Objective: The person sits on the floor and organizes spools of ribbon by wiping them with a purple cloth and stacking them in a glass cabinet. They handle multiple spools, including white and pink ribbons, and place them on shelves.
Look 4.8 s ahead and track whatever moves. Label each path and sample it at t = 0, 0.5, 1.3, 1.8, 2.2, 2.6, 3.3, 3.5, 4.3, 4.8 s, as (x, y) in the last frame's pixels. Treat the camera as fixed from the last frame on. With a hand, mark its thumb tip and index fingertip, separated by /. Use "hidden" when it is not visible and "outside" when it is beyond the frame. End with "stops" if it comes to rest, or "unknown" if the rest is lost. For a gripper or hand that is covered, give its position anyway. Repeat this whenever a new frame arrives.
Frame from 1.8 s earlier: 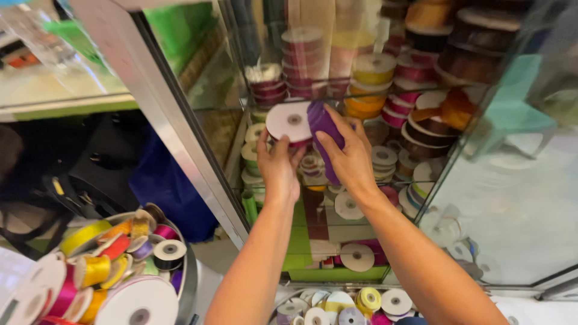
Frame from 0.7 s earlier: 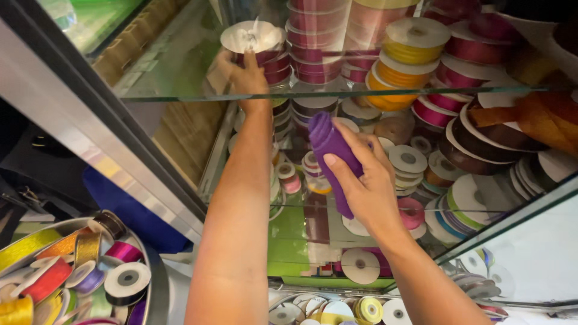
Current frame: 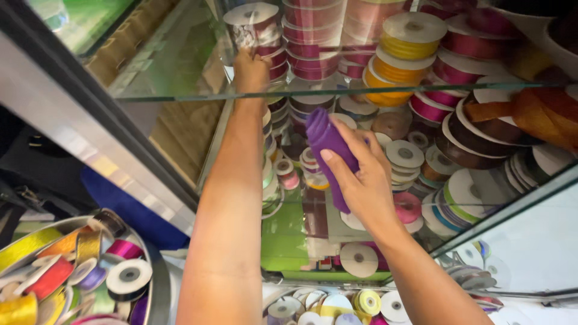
purple cloth: (329, 152) (329, 230) (364, 321) (351, 322) (351, 321) (362, 319) (352, 310) (356, 321) (359, 323) (378, 294)
left hand: (266, 63)/(264, 53) (309, 172)/(315, 154) outside outside outside outside (336, 320)/(317, 277) (330, 318)/(309, 275) (321, 307)/(299, 265) (344, 318)/(324, 271)
right hand: (326, 152)/(333, 119) (331, 246)/(335, 214) (362, 324)/(358, 300) outside/(347, 305) outside/(346, 304) (359, 322)/(358, 295) outside/(350, 302) outside/(351, 313) outside/(357, 316) (379, 317)/(375, 283)

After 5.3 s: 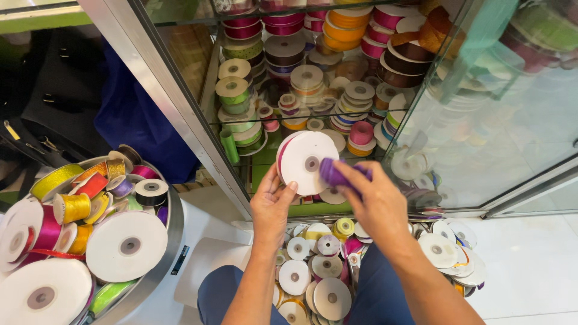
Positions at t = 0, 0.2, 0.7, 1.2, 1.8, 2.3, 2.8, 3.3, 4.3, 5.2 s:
purple cloth: (338, 173) (348, 155) (316, 181) (351, 154) (323, 171) (322, 145) (316, 126) (333, 93) (337, 198) (331, 223)
white spool of pink ribbon: (309, 163) (318, 167) (318, 164) (323, 169) (311, 157) (310, 142) (300, 116) (311, 89) hidden hidden
left hand: (297, 186)/(278, 162) (306, 188)/(290, 163) (308, 186)/(290, 161) (310, 190)/(294, 165) (299, 180)/(279, 155) (297, 164)/(279, 142) (288, 134)/(261, 119) (305, 92)/(290, 82) (313, 222)/(313, 221) (271, 301)/(278, 292)
right hand: (341, 189)/(337, 165) (350, 170)/(349, 147) (323, 198)/(315, 175) (354, 170)/(352, 146) (328, 189)/(321, 165) (326, 163)/(320, 138) (319, 141)/(316, 114) (337, 110)/(336, 83) (338, 208)/(335, 189) (331, 228)/(328, 213)

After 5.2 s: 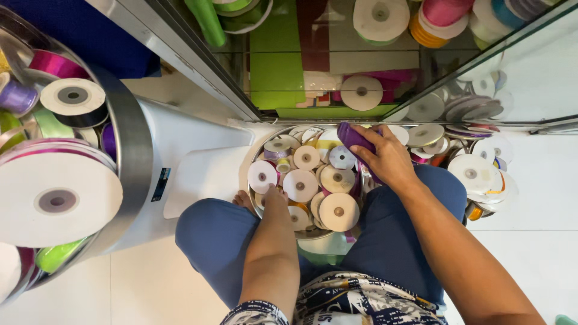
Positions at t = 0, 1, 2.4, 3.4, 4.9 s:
purple cloth: (356, 142) (336, 151) (371, 146) (382, 129) outside
white spool of pink ribbon: (262, 176) (300, 159) (329, 132) (328, 126) outside
left hand: (275, 201)/(282, 192) (291, 171)/(284, 172) (311, 160)/(279, 122) (310, 155)/(274, 110) outside
right hand: (354, 148)/(354, 128) (337, 161)/(332, 139) (376, 166)/(370, 138) (389, 153)/(382, 120) outside

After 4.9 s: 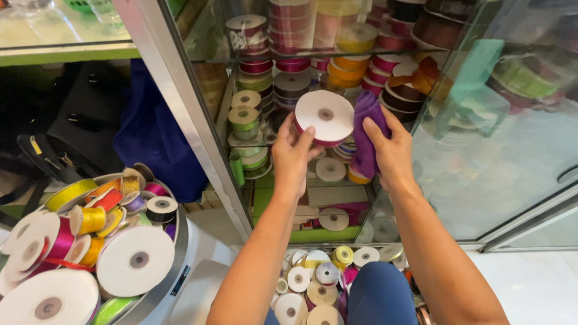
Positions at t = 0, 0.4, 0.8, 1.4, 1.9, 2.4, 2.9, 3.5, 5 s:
purple cloth: (367, 131) (357, 121) (358, 123) (346, 203) (322, 261) (323, 260) (325, 258) (326, 259) (321, 236)
white spool of pink ribbon: (324, 117) (323, 104) (324, 106) hidden hidden hidden hidden hidden (330, 115)
white spool of pink ribbon: (324, 317) (324, 317) (324, 317) (324, 317) (324, 317) (324, 317) (324, 317) (310, 266) (316, 220)
left hand: (311, 127)/(291, 114) (310, 107)/(294, 104) (306, 110)/(298, 109) (318, 196)/(319, 186) (283, 290)/(279, 296) (290, 315)/(275, 303) (288, 309)/(289, 303) (301, 271)/(281, 258) (303, 238)/(287, 214)
right hand: (360, 120)/(368, 102) (357, 105)/(361, 96) (356, 111)/(364, 97) (345, 203)/(351, 183) (319, 263)/(318, 247) (319, 259)/(320, 245) (318, 256)/(321, 243) (325, 259)/(324, 243) (326, 251)/(319, 232)

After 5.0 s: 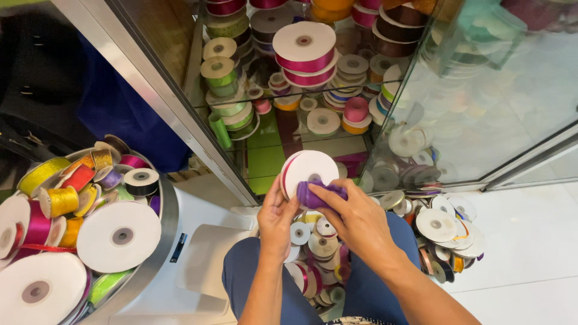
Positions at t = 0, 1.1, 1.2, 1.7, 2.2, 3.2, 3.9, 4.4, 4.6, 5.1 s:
purple cloth: (315, 194) (321, 183) (330, 172) (304, 158) (316, 166) (348, 48) (347, 67) (357, 119) (348, 150) (339, 210)
white spool of pink ribbon: (310, 178) (300, 172) (301, 171) (308, 168) (295, 157) (293, 31) (301, 46) hidden hidden hidden
left hand: (297, 197)/(279, 174) (287, 192)/(269, 169) (288, 191)/(269, 168) (296, 186)/(277, 161) (280, 178)/(262, 155) (279, 49)/(253, 33) (292, 45)/(272, 36) unknown
right hand: (322, 209)/(313, 190) (327, 199)/(319, 178) (334, 188)/(327, 166) (311, 176)/(301, 153) (323, 184)/(314, 162) (345, 64)/(349, 29) (342, 57)/(350, 32) (358, 88)/(373, 99) (343, 147)/(350, 125) (335, 211)/(333, 196)

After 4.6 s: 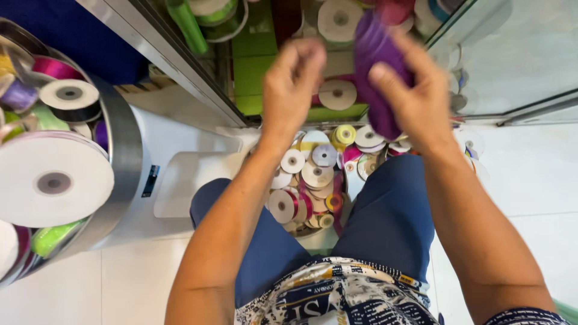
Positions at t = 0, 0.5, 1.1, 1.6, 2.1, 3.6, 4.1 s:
purple cloth: (379, 72) (344, 144) (328, 148) (327, 149) (347, 136) (326, 121) (351, 83)
white spool of pink ribbon: (284, 206) (284, 206) (284, 206) (292, 211) (317, 145) (321, 99) (333, 103)
left hand: (320, 56)/(320, 48) (304, 162)/(305, 164) (289, 198)/(291, 197) (289, 203)/(290, 204) (296, 149)/(290, 145) (287, 118)/(278, 119) (296, 119)/(286, 121)
right hand: (375, 68)/(391, 31) (339, 145)/(339, 127) (327, 154)/(324, 138) (326, 153)/(323, 136) (343, 137)/(344, 115) (331, 140)/(324, 114) (349, 110)/(347, 76)

